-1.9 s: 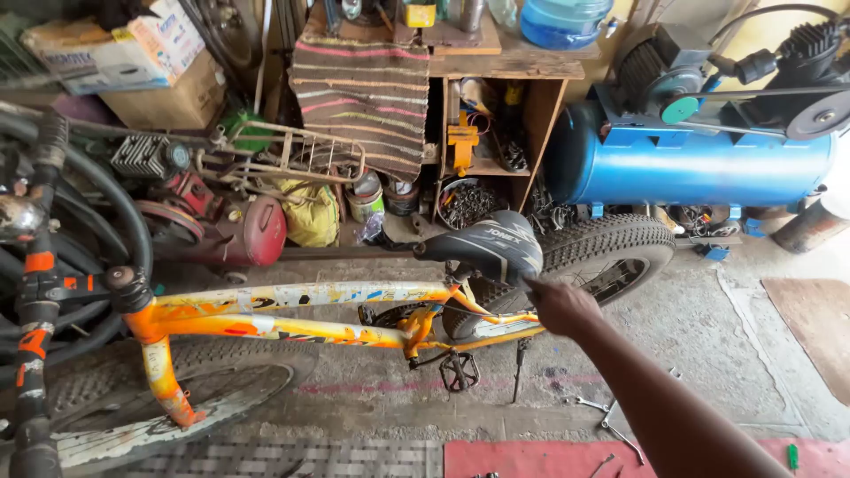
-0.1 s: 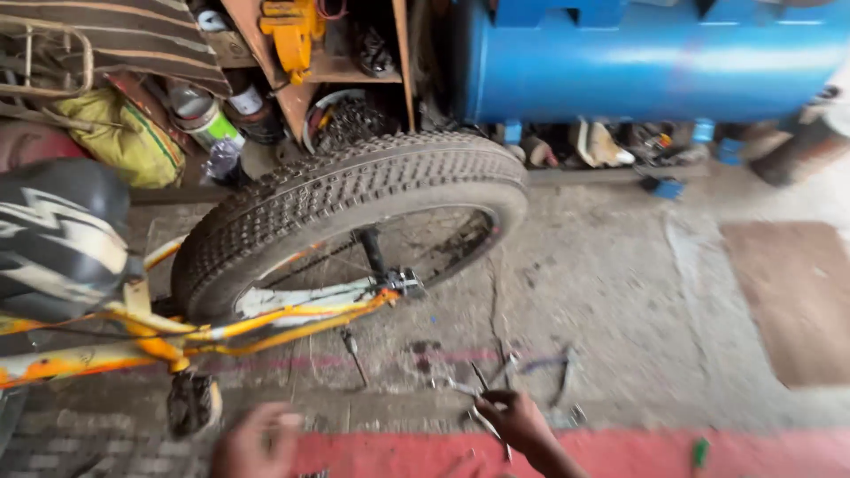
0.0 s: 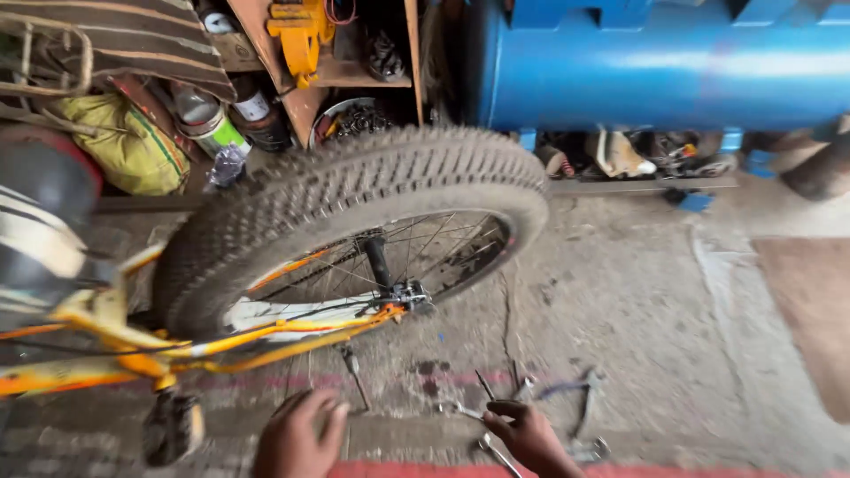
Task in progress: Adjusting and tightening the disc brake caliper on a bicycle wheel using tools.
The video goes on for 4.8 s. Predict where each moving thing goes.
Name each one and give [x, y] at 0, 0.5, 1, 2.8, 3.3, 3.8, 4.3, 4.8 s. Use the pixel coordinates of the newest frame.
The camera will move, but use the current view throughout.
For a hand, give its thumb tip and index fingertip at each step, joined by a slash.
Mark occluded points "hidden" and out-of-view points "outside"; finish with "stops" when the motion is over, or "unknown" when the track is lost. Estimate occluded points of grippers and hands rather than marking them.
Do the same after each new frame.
L-shaped Allen key: hidden hidden [556, 456] [556, 456] [556, 456] [556, 456] [567, 454] [576, 458]
left hand: [339, 406]/[330, 390] [427, 315]/[423, 300] [414, 313]/[415, 294] [417, 318]/[416, 303] [416, 316]/[412, 298] [413, 317]/[409, 301] [392, 281]/[387, 271] [408, 298]/[407, 283]
right hand: [485, 411]/[491, 404] [476, 372]/[479, 363] [531, 397]/[538, 393] unknown

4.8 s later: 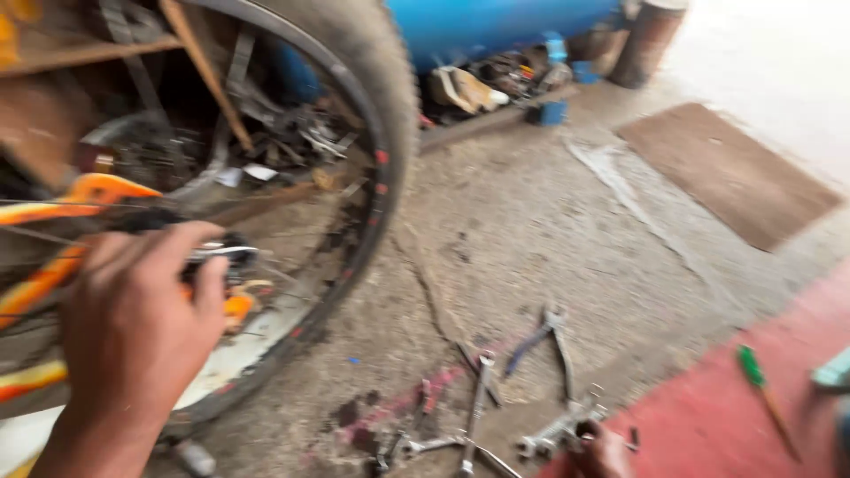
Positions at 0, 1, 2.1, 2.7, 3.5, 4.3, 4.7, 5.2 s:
L-shaped Allen key: [604, 432] [386, 97] [495, 40] [519, 102] hidden hidden outside [513, 76]
left hand: [224, 264]/[209, 235] [289, 252]/[243, 219] [296, 263]/[253, 219] [321, 239]/[275, 193] [357, 280]/[350, 261] [357, 242]/[357, 241] [378, 227]/[368, 232] [342, 233]/[341, 237]
right hand: [575, 435]/[578, 426] [348, 220]/[346, 221] [335, 227]/[333, 229] [354, 235]/[350, 234] [367, 279]/[361, 265] [380, 221]/[351, 206] [396, 191]/[383, 185] [345, 227]/[342, 223]

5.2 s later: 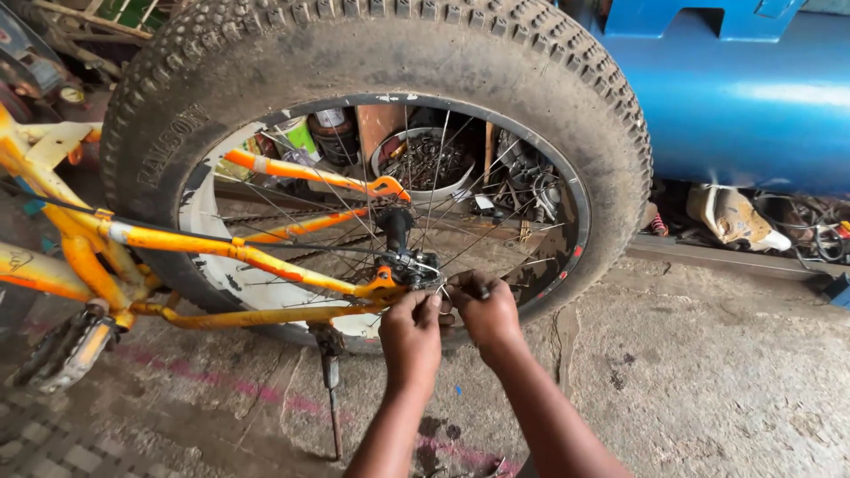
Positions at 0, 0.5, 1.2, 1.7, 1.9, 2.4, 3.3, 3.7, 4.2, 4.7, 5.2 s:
L-shaped Allen key: [483, 291] [462, 324] [449, 295] [440, 301] [438, 327] [438, 352] [474, 338] [465, 322] [464, 315] [456, 305] [469, 304]
left hand: [436, 296]/[437, 297] [420, 299]/[421, 302] [416, 296]/[417, 299] [414, 307]/[414, 310] [415, 295]/[413, 298] [425, 305]/[427, 301] [430, 298]/[432, 300] [433, 301]/[433, 296] [432, 303]/[433, 297] [433, 299]/[436, 302] [426, 313]/[432, 311]
right hand: [451, 291]/[452, 287] [438, 297]/[437, 286] [429, 304]/[435, 300] [430, 307]/[434, 305] [431, 324]/[435, 323] [443, 341]/[438, 347] [449, 320]/[447, 317] [429, 304]/[434, 298] [433, 295]/[439, 289] [432, 294]/[432, 289] [439, 299]/[439, 297]

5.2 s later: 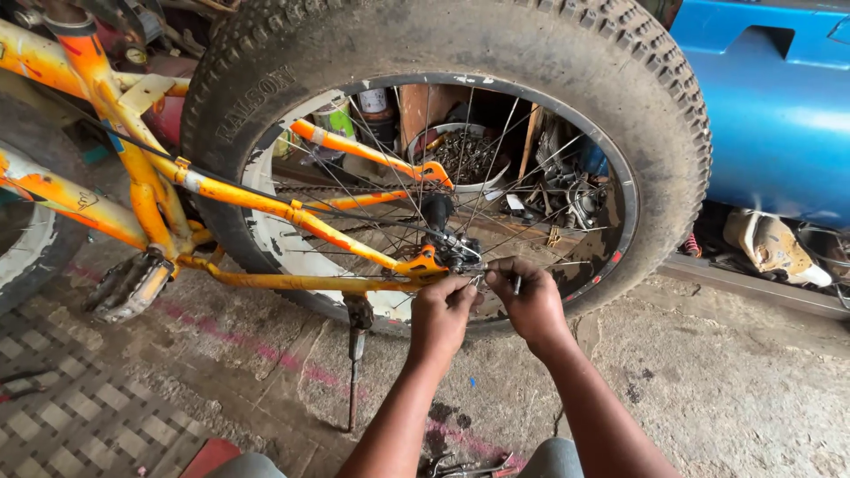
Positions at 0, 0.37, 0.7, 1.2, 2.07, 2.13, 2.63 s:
orange fat-tire bicycle: [282, 208] [282, 208] [282, 208] [282, 208] [8, 31] [33, 37] [49, 26]
L-shaped Allen key: [517, 285] [506, 284] [522, 282] [484, 114] hidden hidden hidden
left hand: [475, 287]/[481, 287] [468, 284]/[472, 293] [455, 285]/[463, 283] [238, 181]/[246, 178] outside outside outside
right hand: [488, 277]/[487, 275] [488, 276]/[488, 277] [498, 268]/[494, 257] [453, 77]/[463, 65] outside outside outside

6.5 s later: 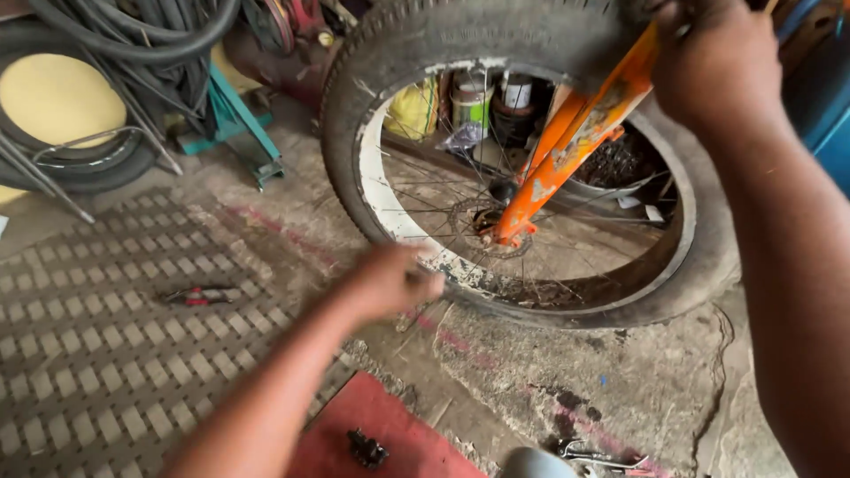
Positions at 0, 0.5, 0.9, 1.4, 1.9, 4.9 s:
orange fat-tire bicycle: [598, 119] [608, 120] outside stops
black disc brake caliper: [367, 447] [364, 393] [362, 352] [359, 303] [388, 270] [603, 95]
right hand: [670, 13]/[667, 6] outside [573, 165]/[616, 136] [475, 366]/[478, 349] [457, 287]/[462, 267] [562, 162]/[637, 151]

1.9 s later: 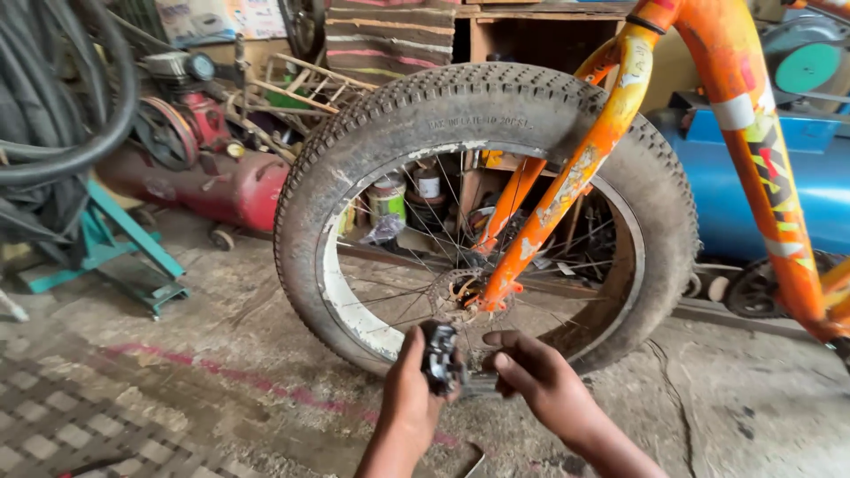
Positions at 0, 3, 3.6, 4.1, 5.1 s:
black disc brake caliper: [441, 357] [640, 171] [541, 248] [530, 265] [539, 277]
left hand: [412, 328]/[446, 335] [395, 371]/[406, 352] [501, 234]/[530, 235] [511, 255]/[522, 257] [514, 268]/[536, 268]
right hand: [495, 360]/[485, 342] [584, 226]/[633, 210] [589, 271]/[591, 265] [549, 268]/[549, 262] [557, 260]/[562, 260]

